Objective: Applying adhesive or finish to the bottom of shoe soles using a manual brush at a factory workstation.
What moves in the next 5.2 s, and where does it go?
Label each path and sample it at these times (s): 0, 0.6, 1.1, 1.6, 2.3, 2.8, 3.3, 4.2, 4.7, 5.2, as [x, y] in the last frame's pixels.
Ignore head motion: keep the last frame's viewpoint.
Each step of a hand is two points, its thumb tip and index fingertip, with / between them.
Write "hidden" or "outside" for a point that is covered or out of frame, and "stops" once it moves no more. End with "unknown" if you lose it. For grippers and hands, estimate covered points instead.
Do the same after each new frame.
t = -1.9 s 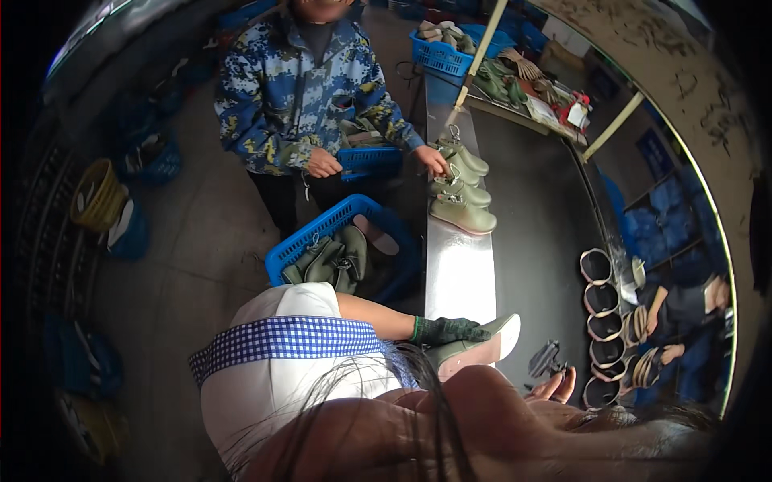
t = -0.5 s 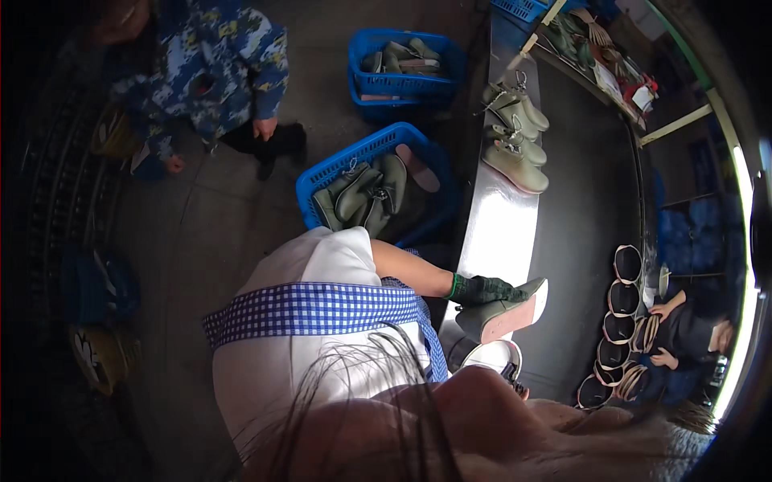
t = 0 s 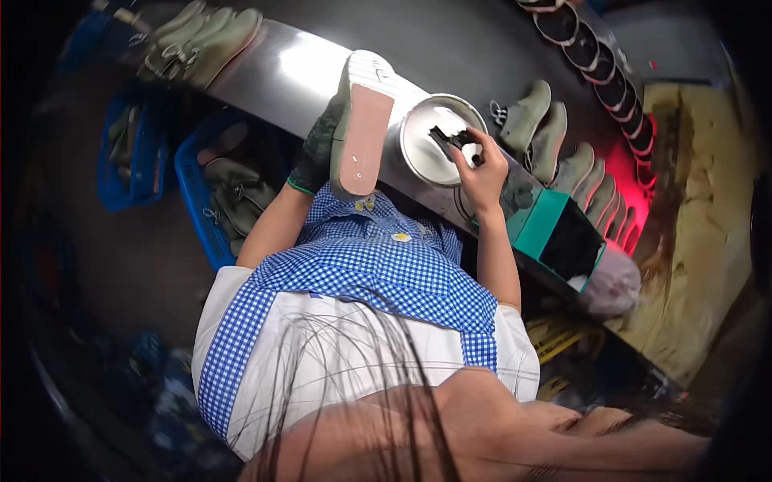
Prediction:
black glue brush: [456, 143] [455, 152] [476, 114] [495, 107] [511, 98] [483, 101] [512, 135] [524, 160] [506, 195] [527, 163]
olive green shoe: [359, 127] [370, 134] [394, 152] [404, 131] [393, 93] [371, 64] [424, 89] [436, 134] [437, 111] [452, 92]
left hand: [343, 123]/[355, 103] [361, 118]/[378, 110] [394, 125]/[407, 128] [408, 120]/[426, 122] [384, 105]/[406, 111] [407, 62]/[425, 60] [441, 85]/[452, 87] [452, 107]/[456, 108] [449, 82]/[453, 92] [458, 59]/[460, 65]
right hand: [454, 151]/[468, 130] [458, 163]/[475, 144] [475, 113]/[486, 91] [505, 94]/[504, 90] [520, 93]/[526, 96] [478, 100]/[507, 98] [494, 137]/[524, 123] [517, 171]/[533, 146] [502, 207]/[530, 183] [516, 175]/[549, 159]

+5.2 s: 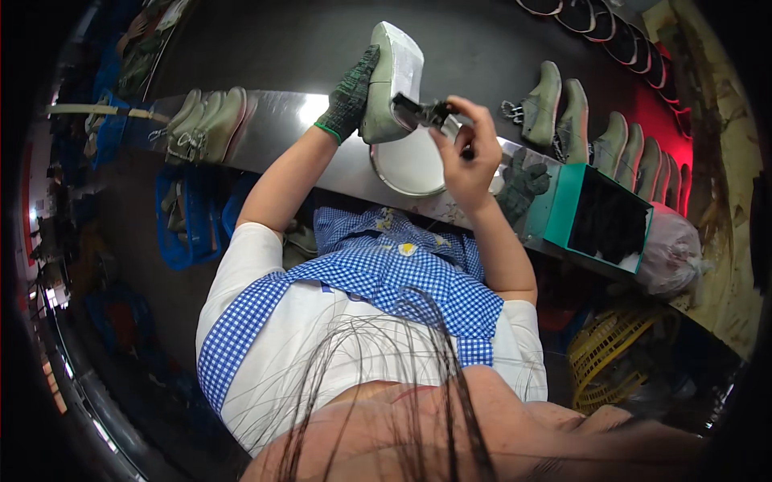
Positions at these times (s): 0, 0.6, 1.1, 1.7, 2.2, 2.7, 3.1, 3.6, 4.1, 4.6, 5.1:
black glue brush: [431, 116] [521, 171] [481, 151] [444, 151] [451, 139] [440, 133] [450, 142] [436, 150] [445, 122] [437, 111] [452, 87]
olive green shoe: [393, 84] [522, 97] [534, 101] stops
olive green shoe: [224, 124] [224, 124] [224, 124] [243, 140] [281, 131] [305, 140] [338, 144] [367, 157] [388, 173] [392, 171] [388, 164]
left hand: [365, 56]/[384, 58] [535, 70]/[524, 68] [272, 95]/[248, 94] [252, 136]/[229, 142] [278, 159]/[277, 142] [299, 147]/[311, 134] [312, 165]/[324, 143] [335, 143]/[356, 138] [374, 143]/[393, 151] [382, 139]/[403, 145] [379, 135]/[400, 139]
right hand: [431, 133]/[450, 99] [511, 182]/[534, 166] [486, 163]/[502, 137] [445, 165]/[461, 142] [451, 149]/[469, 127] [437, 131]/[457, 114] [442, 147]/[459, 130] [432, 157]/[442, 136] [450, 125]/[457, 98] [445, 97]/[448, 78] [469, 80]/[474, 72]

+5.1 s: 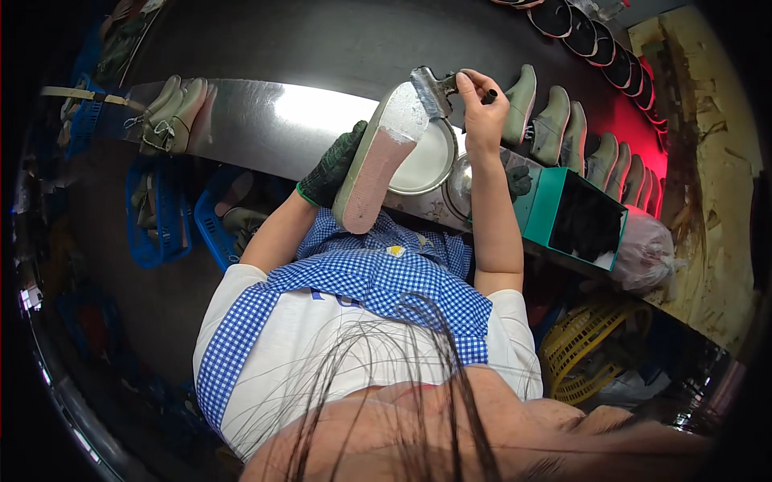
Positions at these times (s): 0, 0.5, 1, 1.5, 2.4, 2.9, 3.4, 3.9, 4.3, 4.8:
black glue brush: [444, 88] [424, 100] [424, 85] [416, 128] [482, 149] [447, 143] [426, 149] [474, 172] [485, 194] [489, 194]
olive green shoe: [380, 159] [381, 123] [384, 130] [376, 102] [469, 89] [477, 97] [477, 97] [477, 97] [476, 96] [411, 55]
olive green shoe: [185, 116] [185, 116] [185, 116] [185, 116] [185, 116] [174, 120] [219, 140] [244, 98] [248, 87] [248, 87]
left hand: [367, 130]/[387, 136] [362, 111]/[379, 102] [368, 104]/[383, 110] [358, 77]/[378, 87] [458, 86]/[454, 88] [209, 97]/[203, 98] [222, 139]/[208, 135] [252, 86]/[238, 87] [480, 99]/[471, 70] [405, 50]/[400, 49]
right hand: [461, 82]/[466, 75] [428, 107]/[446, 74] [430, 108]/[439, 72] [422, 130]/[430, 94] [484, 160]/[499, 137] [460, 156]/[470, 132] [434, 158]/[446, 133] [480, 171]/[493, 158] [490, 198]/[503, 187] [493, 198]/[506, 187]

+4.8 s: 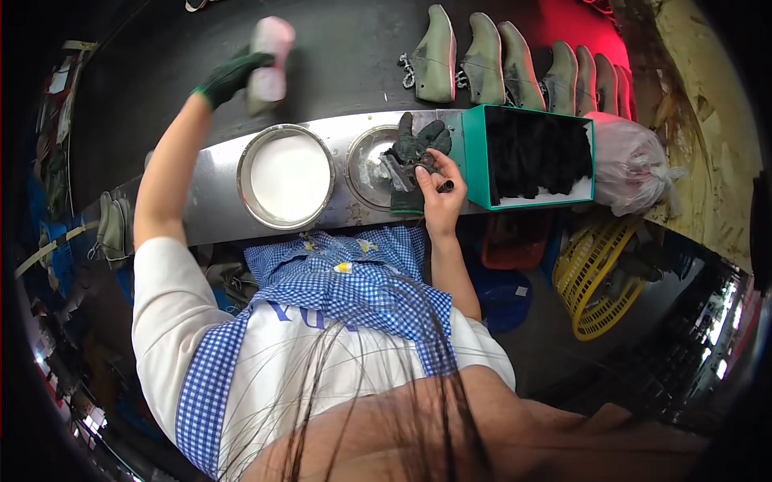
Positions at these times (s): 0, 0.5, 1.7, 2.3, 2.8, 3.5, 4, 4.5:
black glue brush: [413, 169] [405, 150] [433, 153] [415, 155] [429, 151] [433, 131] [432, 132] [439, 128]
olive green shoe: [269, 65] [191, 194] hidden [137, 227] stops
olive green shoe: hidden hidden hidden hidden [244, 266] [236, 297] [209, 190] [217, 174]
left hand: [267, 60]/[269, 57] [204, 200]/[174, 170] [157, 232]/[146, 239] [235, 249]/[232, 254] [249, 266]/[239, 264] [224, 323]/[222, 309] [201, 209]/[192, 190] [226, 267]/[218, 264]
right hand: [418, 172]/[430, 152] [414, 155]/[421, 136] [442, 140]/[450, 123] [419, 146]/[426, 123] [435, 147]/[445, 132] [445, 120]/[445, 109] [450, 119]/[450, 107] [451, 105]/[453, 97]

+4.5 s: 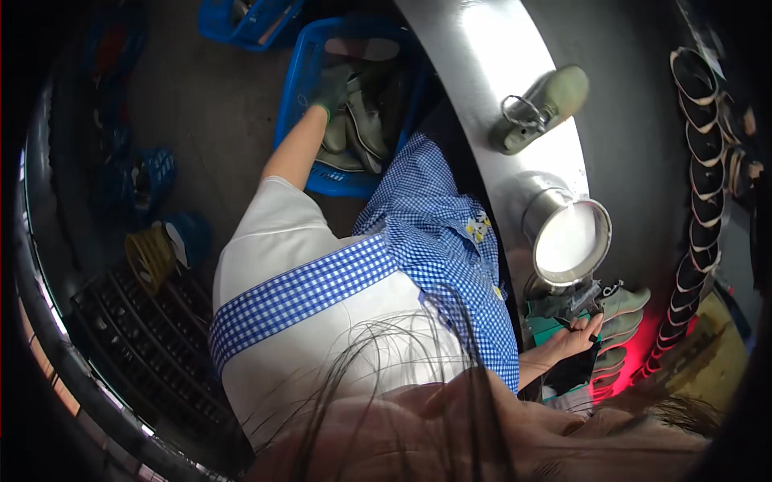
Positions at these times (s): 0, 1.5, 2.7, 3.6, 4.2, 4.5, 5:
black glue brush: [581, 306] [597, 310] [590, 305] [579, 273] [577, 281] [580, 274] [581, 284]
olive green shoe: [340, 96] [554, 70] [554, 70] [571, 55] [546, 51] [577, 73] [558, 97]
olive green shoe: hidden [358, 46] [342, 9] [652, 136] [652, 136] [652, 136] [504, 17]
left hand: [353, 74]/[351, 61] [392, 37]/[380, 24] [274, 9]/outside [556, 56]/[545, 32] [509, 25]/outside [520, 51]/[533, 28] [468, 33]/[466, 6]
right hand: [601, 318]/[603, 312] [616, 320]/[618, 312] [602, 318]/[609, 314] [582, 279]/[598, 277] [578, 287]/[595, 286] [578, 280]/[596, 280] [574, 287]/[593, 288]

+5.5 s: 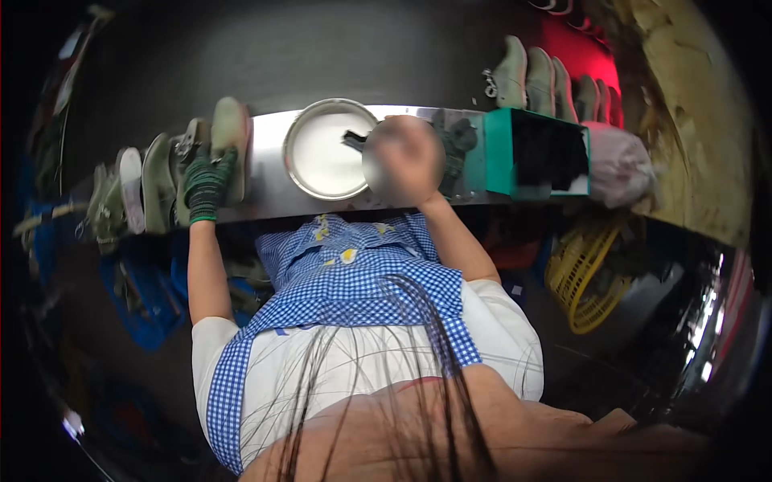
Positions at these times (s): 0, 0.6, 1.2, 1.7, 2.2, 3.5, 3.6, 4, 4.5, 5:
black glue brush: [362, 142] [356, 143] [359, 142] [337, 96] [354, 92] [314, 76] [322, 95] [358, 110] [460, 96] [449, 119]
olive green shoe: [229, 147] [251, 171] [280, 172] [305, 174] [307, 175] [305, 135] [300, 122] [301, 88] [405, 46] [432, 56]
left hand: [230, 152]/[212, 145] [235, 185]/[244, 172] [260, 188]/[271, 174] [283, 189]/[295, 175] [290, 180]/[302, 167] [277, 137]/[294, 127] [277, 132]/[294, 121] [291, 111]/[284, 86] [391, 41]/[393, 47] [275, 63]/[258, 68]
right hand: [378, 145]/[390, 120] [356, 151]/[360, 124] [362, 148]/[366, 122] [345, 94]/[348, 71] [366, 68]/[364, 67] [333, 89]/[334, 48] [335, 112]/[338, 71] [371, 114]/[370, 77] [472, 99]/[480, 85] [459, 126]/[468, 107]

